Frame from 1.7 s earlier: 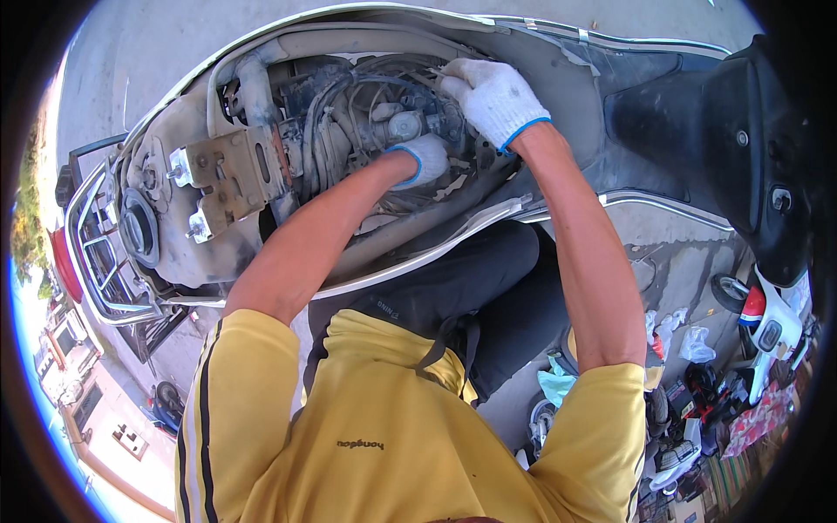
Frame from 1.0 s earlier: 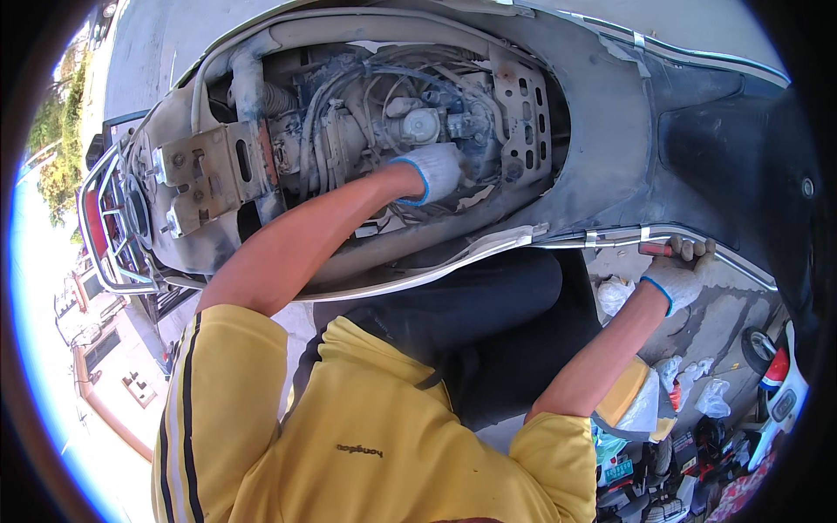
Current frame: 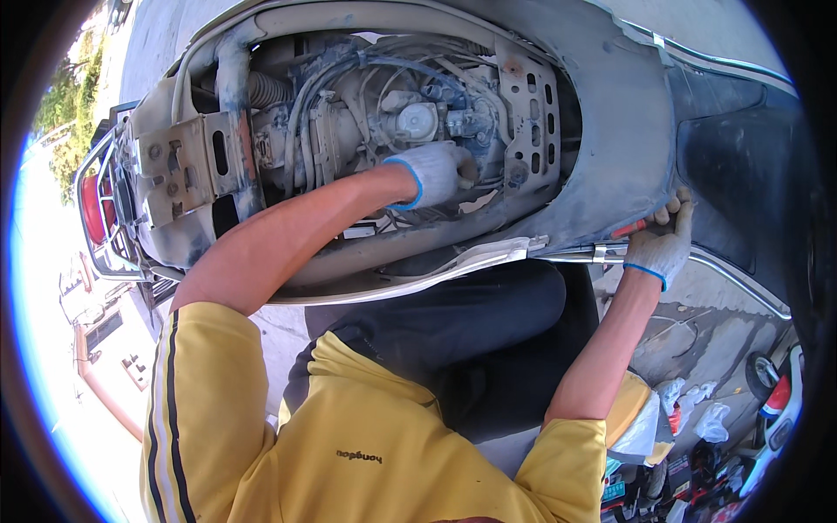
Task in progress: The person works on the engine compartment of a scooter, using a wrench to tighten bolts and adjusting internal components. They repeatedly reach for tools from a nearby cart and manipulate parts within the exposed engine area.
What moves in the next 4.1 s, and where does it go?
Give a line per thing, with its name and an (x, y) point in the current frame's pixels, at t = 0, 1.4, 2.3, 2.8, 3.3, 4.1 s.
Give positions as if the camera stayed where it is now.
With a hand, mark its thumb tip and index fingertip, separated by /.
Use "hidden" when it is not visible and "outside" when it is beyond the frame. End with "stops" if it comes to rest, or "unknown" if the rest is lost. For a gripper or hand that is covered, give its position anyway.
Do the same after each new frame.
left hand: (456, 185)/(466, 177) (445, 182)/(454, 170) (461, 188)/(465, 169) (470, 185)/(472, 168) (478, 189)/(480, 174) (456, 158)/(466, 147)

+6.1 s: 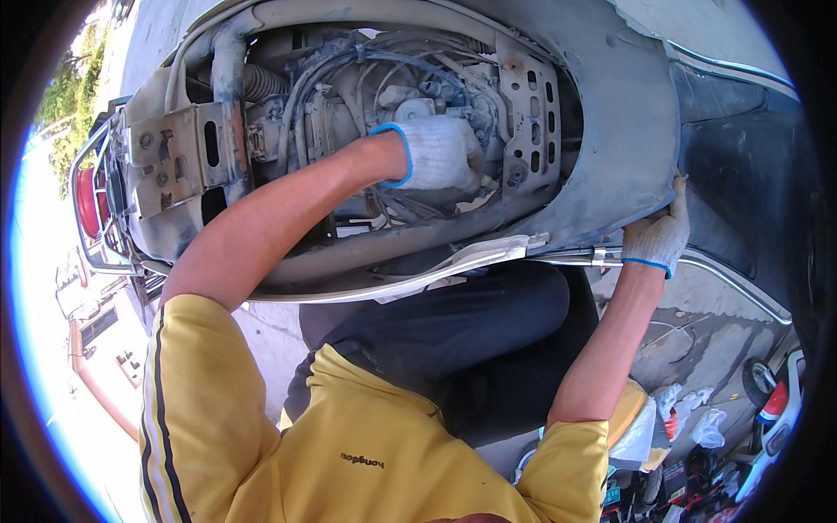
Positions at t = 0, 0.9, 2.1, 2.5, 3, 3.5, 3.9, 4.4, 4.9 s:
red-handled screwdriver: hidden hidden (634, 201) (441, 218) (121, 277) hidden hidden hidden hidden
left hand: (469, 185)/(469, 175) (479, 190)/(475, 176) (491, 129)/(490, 121) (535, 465)/(583, 409) (109, 293)/(98, 288) (132, 244)/(125, 249) (133, 240)/(127, 240) (131, 236)/(119, 242) (130, 234)/(125, 233)
right hand: (684, 181)/(669, 166) (682, 180)/(666, 164) (690, 184)/(678, 165) (749, 409)/(755, 390) (130, 285)/(100, 223) (213, 209)/(175, 158) (257, 186)/(258, 116) (271, 180)/(286, 118) (268, 183)/(279, 130)

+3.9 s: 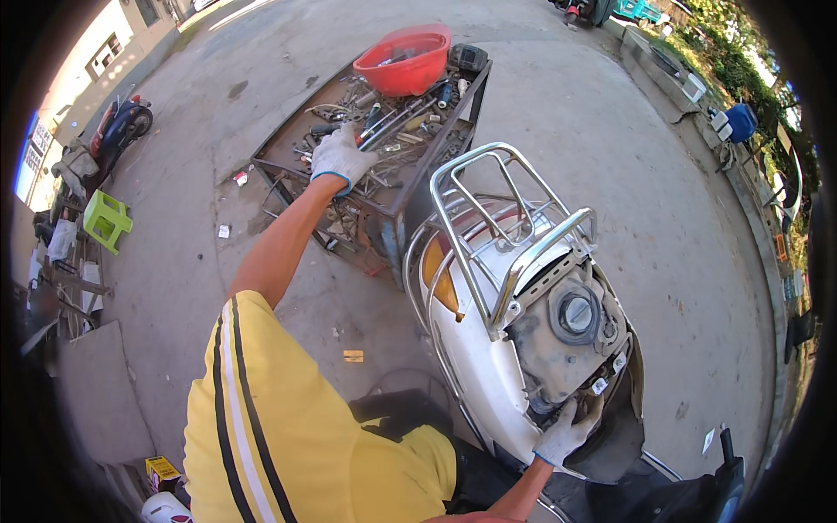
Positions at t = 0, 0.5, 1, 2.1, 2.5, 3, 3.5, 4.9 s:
rusty metal tool cart: (375, 133) (375, 133) (375, 133) (375, 133) (369, 149) (365, 147) (363, 166) (335, 245)
left hand: (372, 156)/(354, 131) (374, 149)/(355, 120) (375, 148)/(364, 126) (376, 137)/(371, 125) (418, 185)/(407, 165) (404, 195)/(395, 168) (387, 232)/(381, 204) (300, 205)/(300, 205)
right hand: (574, 404)/(601, 393) (575, 406)/(595, 397) (575, 407)/(590, 396) (578, 407)/(591, 397) (578, 407)/(589, 397) (572, 413)/(584, 406) (562, 413)/(563, 409) (560, 404)/(558, 403)

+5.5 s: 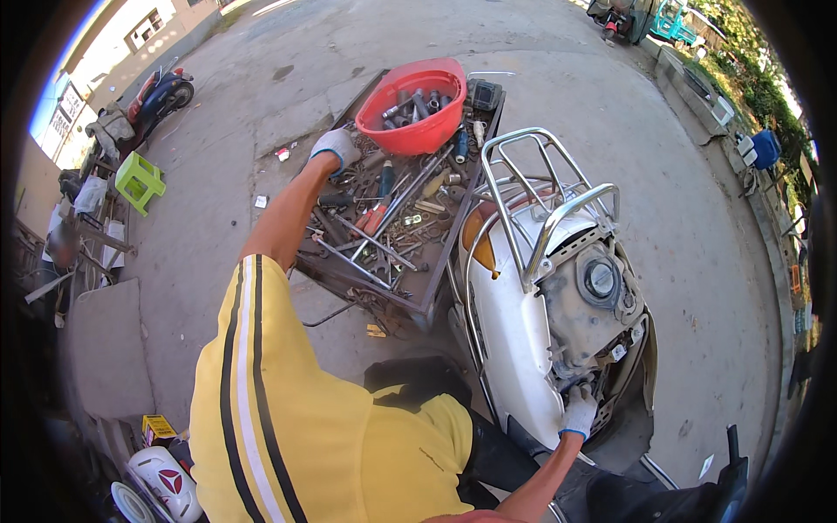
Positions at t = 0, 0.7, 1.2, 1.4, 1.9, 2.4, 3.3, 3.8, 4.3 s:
left hand: (355, 154)/(347, 149) (331, 154)/(329, 154) (360, 160)/(370, 147) (358, 170)/(359, 168) (355, 161)/(362, 152) (329, 158)/(327, 159) (375, 117)/(369, 102) (376, 149)/(343, 120) (382, 193)/(370, 162)

